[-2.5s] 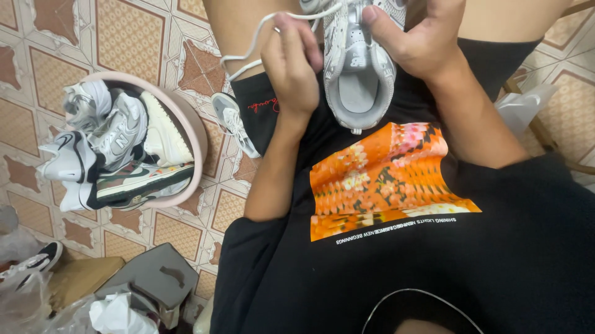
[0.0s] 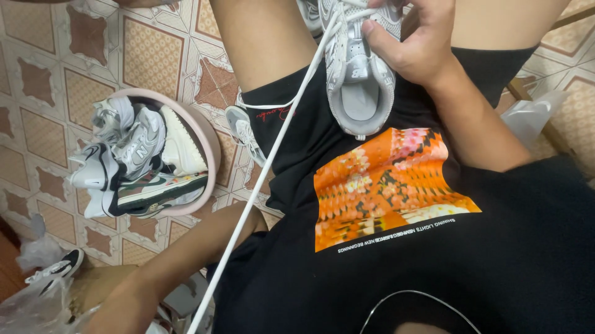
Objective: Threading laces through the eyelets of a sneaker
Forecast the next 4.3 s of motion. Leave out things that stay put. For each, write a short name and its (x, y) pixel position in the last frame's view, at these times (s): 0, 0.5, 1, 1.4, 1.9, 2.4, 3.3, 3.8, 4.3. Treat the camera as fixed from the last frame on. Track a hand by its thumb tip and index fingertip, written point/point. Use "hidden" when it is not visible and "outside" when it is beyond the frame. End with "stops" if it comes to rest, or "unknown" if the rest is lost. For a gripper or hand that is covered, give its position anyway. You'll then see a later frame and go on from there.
white and grey sneaker: (359, 56) (358, 55) (360, 53) (364, 58) (371, 52) (376, 53) stops
white shoelace: hidden hidden hidden (330, 31) (338, 50) (346, 44) (352, 39) stops
right hand: (368, 22)/(376, 4) (368, 22)/(375, 7) (370, 17)/(379, 3) (369, 36)/(388, 2) (366, 42)/(390, 5) (401, 35)/(398, 10) (400, 37)/(397, 6) stops

